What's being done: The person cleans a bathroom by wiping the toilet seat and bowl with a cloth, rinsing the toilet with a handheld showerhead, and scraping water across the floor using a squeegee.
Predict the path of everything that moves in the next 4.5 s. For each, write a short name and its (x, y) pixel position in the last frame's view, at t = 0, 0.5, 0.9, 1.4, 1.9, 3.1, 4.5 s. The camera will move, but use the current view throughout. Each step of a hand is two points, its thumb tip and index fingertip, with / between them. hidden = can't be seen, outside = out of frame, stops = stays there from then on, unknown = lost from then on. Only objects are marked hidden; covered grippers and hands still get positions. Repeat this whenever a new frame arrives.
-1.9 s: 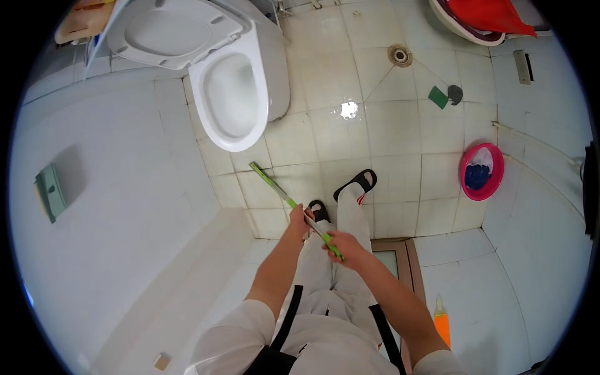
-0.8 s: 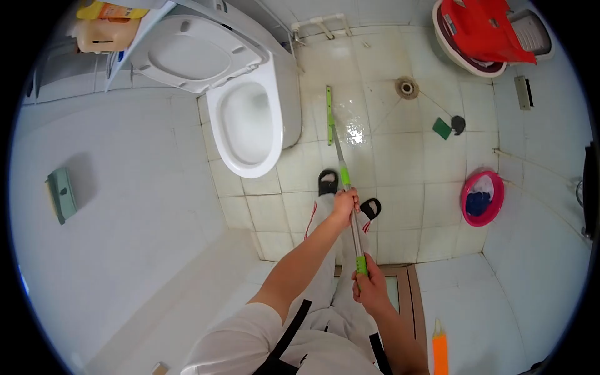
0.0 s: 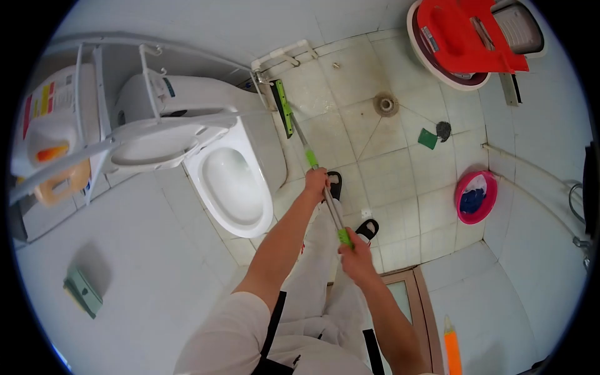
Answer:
green floor squeegee: (311, 158) (300, 142) (327, 172) (346, 169) (386, 129) (385, 157) outside
small beige scrap: (336, 65) (336, 65) (336, 65) (336, 65) (336, 65) (344, 61) (480, 364)
brown-framed frosted glass door: (403, 302) (403, 302) (403, 302) (403, 302) (403, 302) (403, 302) outside
left hand: (326, 171)/(326, 175) (314, 154)/(315, 158) (338, 192)/(337, 192) (356, 196)/(352, 194) (391, 149)/(384, 154) (343, 59)/(345, 60) (483, 340)/(483, 333)
right hand: (343, 247)/(347, 229) (341, 233)/(342, 214) (346, 280)/(351, 264) (364, 270)/(362, 260) (400, 238)/(396, 229) (412, 245)/(413, 248) outside

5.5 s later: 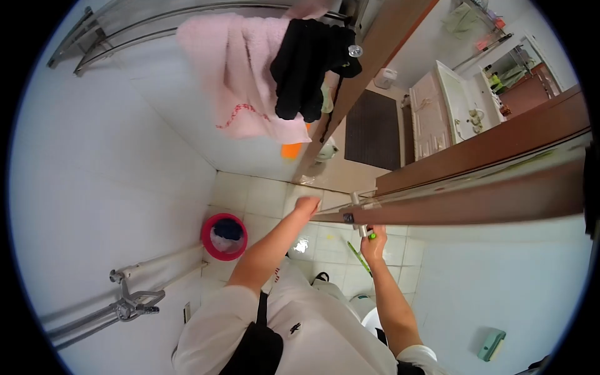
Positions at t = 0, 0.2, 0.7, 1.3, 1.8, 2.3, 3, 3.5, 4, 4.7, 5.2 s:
green floor squeegee: (361, 257) (359, 260) (354, 256) (328, 310) (329, 351) (323, 349) (313, 351) (304, 342) (291, 341) (260, 314) (281, 324)
small beige scrap: (362, 144) (368, 117) (366, 122) hidden hidden hidden hidden hidden hidden hidden hidden
brown-framed frosted glass door: (469, 187) (472, 212) (460, 166) (371, 180) stops
left hand: (320, 197)/(316, 200) (350, 154)/(336, 151) (293, 244)/(294, 249) (339, 284)/(347, 280) (335, 336)/(336, 336) (327, 337)/(329, 337) (318, 342)/(320, 341) (312, 332)/(314, 332) (299, 331)/(301, 330) (266, 303)/(269, 302) (287, 317)/(289, 315)
right hand: (368, 234)/(367, 228) (370, 245)/(371, 241) (373, 225)/(370, 214) (375, 311)/(372, 313) (349, 344)/(350, 343) (351, 345)/(351, 344) (346, 351)/(347, 350) (338, 344)/(339, 344) (333, 343)/(332, 340) (299, 314)/(292, 309) (320, 322)/(310, 317)

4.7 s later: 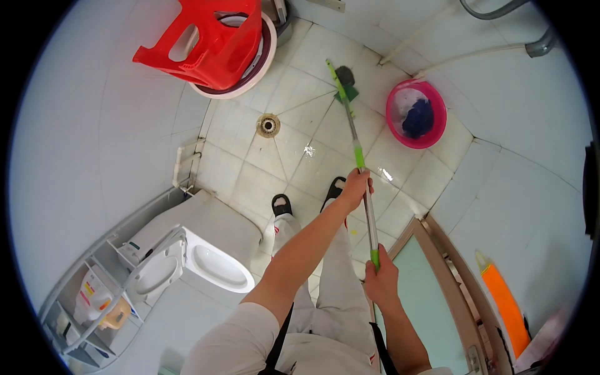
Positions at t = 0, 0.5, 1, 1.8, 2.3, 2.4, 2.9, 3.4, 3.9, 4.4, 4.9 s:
green floor squeegee: (359, 157) (309, 174) (299, 182) (300, 234) (363, 304) (375, 309) (362, 299) (367, 321) (332, 291) (319, 281) (270, 312)
tiny yellow scrap: (353, 232) (353, 232) (353, 232) (353, 232) (353, 232) (353, 232) (353, 232) (353, 232) (262, 180) (254, 161) (254, 161)
left hand: (368, 170)/(367, 175) (318, 186)/(320, 191) (309, 192)/(310, 197) (313, 251)/(308, 247) (354, 320)/(352, 312) (354, 318)/(354, 309) (342, 321)/(340, 313) (335, 318)/(334, 313) (313, 321)/(312, 315) (302, 316)/(302, 312) (284, 320)/(290, 317)
right hand: (370, 264)/(378, 247) (325, 273)/(333, 254) (307, 276)/(317, 257) (313, 305)/(315, 310) (356, 352)/(354, 355) (366, 351)/(364, 353) (360, 339)/(358, 340) (360, 356)/(360, 359) (343, 327)/(345, 327) (334, 323)/(338, 321) (301, 364)/(305, 361)

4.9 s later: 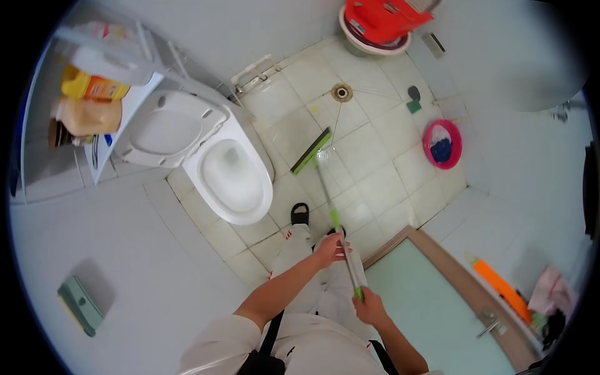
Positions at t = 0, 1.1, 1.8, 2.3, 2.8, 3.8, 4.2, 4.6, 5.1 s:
green floor squeegee: (335, 217) (333, 205) (338, 227) (350, 255) (383, 241) (380, 232) (370, 182) (371, 152) (329, 129)
left hand: (343, 234)/(344, 237) (363, 200)/(364, 200) (364, 218)/(364, 217) (369, 238)/(371, 236) (399, 229)/(400, 227) (391, 217)/(392, 217) (388, 174)/(388, 177) (390, 155)/(391, 158) (350, 138)/(349, 141)
right hand: (357, 296)/(359, 294) (393, 234)/(390, 217) (399, 255)/(396, 245) (384, 251)/(386, 252) (428, 224)/(429, 227) (418, 219)/(417, 221) (437, 190)/(432, 191) (433, 170)/(434, 172) (388, 146)/(388, 149)

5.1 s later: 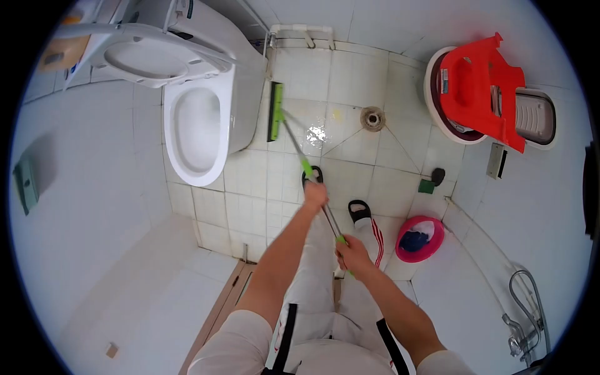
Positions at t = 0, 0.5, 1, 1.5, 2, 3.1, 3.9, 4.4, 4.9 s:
green floor squeegee: (307, 167) (356, 188) (345, 138) (389, 166) (382, 153) (359, 284) (410, 276) (365, 245) (286, 233)
left hand: (324, 187)/(321, 188) (368, 215)/(365, 217) (349, 161)/(348, 167) (380, 196)/(372, 193) (376, 175)/(369, 173) (337, 277)/(336, 268) (345, 286)/(343, 275) (309, 284)/(305, 274) (227, 264)/(229, 258)
right hand: (337, 244)/(336, 246) (361, 285)/(363, 276) (360, 230)/(355, 224) (385, 260)/(375, 263) (366, 227)/(355, 232) (339, 337)/(329, 344) (397, 321)/(391, 325) (336, 300)/(334, 301) (254, 275)/(245, 276)

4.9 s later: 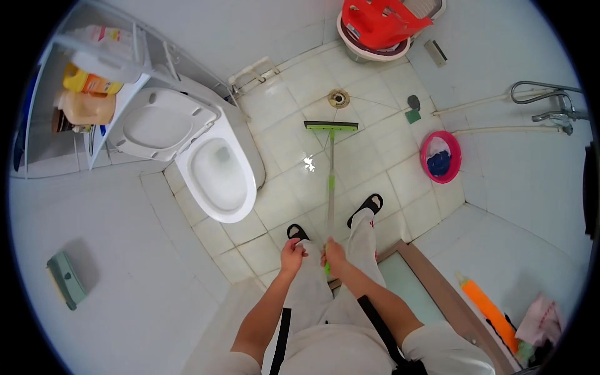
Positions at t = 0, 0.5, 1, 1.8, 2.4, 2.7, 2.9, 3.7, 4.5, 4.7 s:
green floor squeegee: (331, 183) (314, 83) (367, 124) (393, 102) (404, 176) (402, 136) (407, 107) (344, 155) (169, 235) (186, 234)
left hand: (301, 244)/(300, 241) (264, 260)/(263, 256) (290, 245)/(289, 242) (302, 234)/(301, 231) (303, 233)/(302, 231) (301, 229)/(300, 226) (300, 233)/(298, 229) (291, 253)/(290, 249) (187, 239)/(189, 236) (203, 242)/(205, 240)
right hand: (330, 238)/(323, 247) (338, 114)/(340, 125) (407, 169)/(410, 176) (451, 131)/(452, 132) (430, 229)/(431, 236) (440, 180)/(445, 186) (458, 149)/(465, 151) (407, 228)/(409, 216) (183, 269)/(187, 272) (202, 272)/(206, 275)

